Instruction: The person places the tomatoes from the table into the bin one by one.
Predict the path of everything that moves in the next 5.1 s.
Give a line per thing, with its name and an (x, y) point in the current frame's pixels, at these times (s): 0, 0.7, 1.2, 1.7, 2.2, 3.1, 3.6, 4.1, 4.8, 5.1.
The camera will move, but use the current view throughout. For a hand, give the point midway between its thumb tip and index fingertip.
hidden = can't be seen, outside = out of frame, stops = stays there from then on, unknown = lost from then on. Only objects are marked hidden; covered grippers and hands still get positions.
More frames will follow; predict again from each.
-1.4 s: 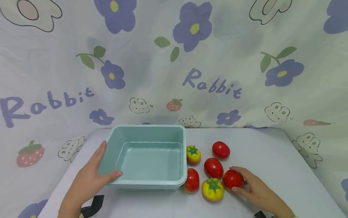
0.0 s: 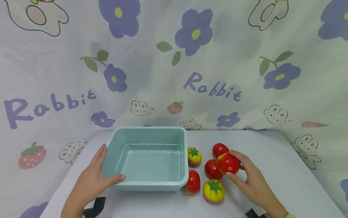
red tomato with yellow top: (228, 164) (212, 156) (201, 154) (191, 155) (182, 158) (174, 163) (161, 173) stops
right hand: (221, 164) (205, 156) (195, 156) (184, 155) (176, 161) (168, 166) (176, 160) (193, 147) (206, 140) (211, 138)

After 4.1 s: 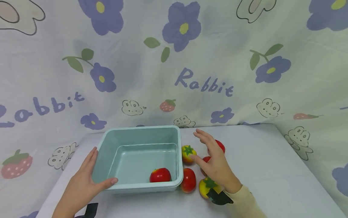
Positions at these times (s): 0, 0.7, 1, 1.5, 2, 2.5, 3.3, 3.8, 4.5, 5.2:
red tomato: (220, 146) (220, 146) (220, 146) (220, 146) (220, 146) (214, 148) (214, 147) (213, 143) (207, 144) (197, 145)
right hand: (186, 146) (200, 138) (204, 135) (206, 136) (207, 140) (207, 148) (208, 148) (207, 144) (201, 144) (191, 146)

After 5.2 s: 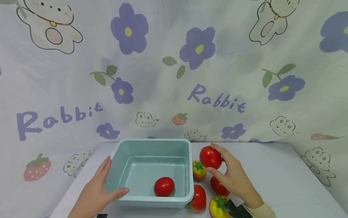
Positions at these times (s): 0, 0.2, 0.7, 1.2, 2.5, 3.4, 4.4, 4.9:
red tomato: (210, 157) (206, 158) (192, 158) (181, 157) (177, 170) stops
right hand: (203, 159) (197, 159) (184, 159) (173, 159) (179, 157) (192, 153) (190, 162) (190, 166)

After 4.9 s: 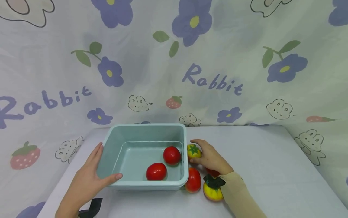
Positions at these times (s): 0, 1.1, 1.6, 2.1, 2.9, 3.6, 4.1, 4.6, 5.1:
yellow-topped tomato with green stem: (194, 152) (194, 152) (195, 147) (197, 141) (198, 136) (189, 140) (179, 147) (173, 152) (168, 172)
right hand: (185, 152) (185, 152) (187, 148) (189, 141) (190, 136) (180, 140) (170, 149) (164, 155) (165, 156)

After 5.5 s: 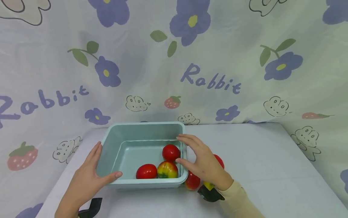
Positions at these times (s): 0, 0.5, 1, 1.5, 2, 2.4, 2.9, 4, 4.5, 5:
red tomato with yellow top: (218, 162) (218, 162) (218, 162) (218, 162) (218, 162) (218, 162) (212, 166) (211, 162) (211, 160) (211, 158)
right hand: (170, 151) (182, 142) (196, 143) (201, 148) (204, 156) (204, 160) (205, 164) (206, 162) (206, 159) (205, 156)

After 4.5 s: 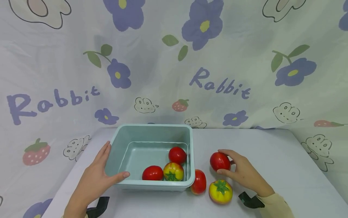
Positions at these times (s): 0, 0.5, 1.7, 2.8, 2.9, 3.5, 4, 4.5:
red tomato with yellow top: (220, 162) (220, 160) (209, 148) (185, 147) (183, 148) (169, 147) (165, 156) (138, 155)
right hand: (212, 162) (212, 160) (201, 148) (176, 148) (173, 148) (160, 148) (158, 149) (167, 147)

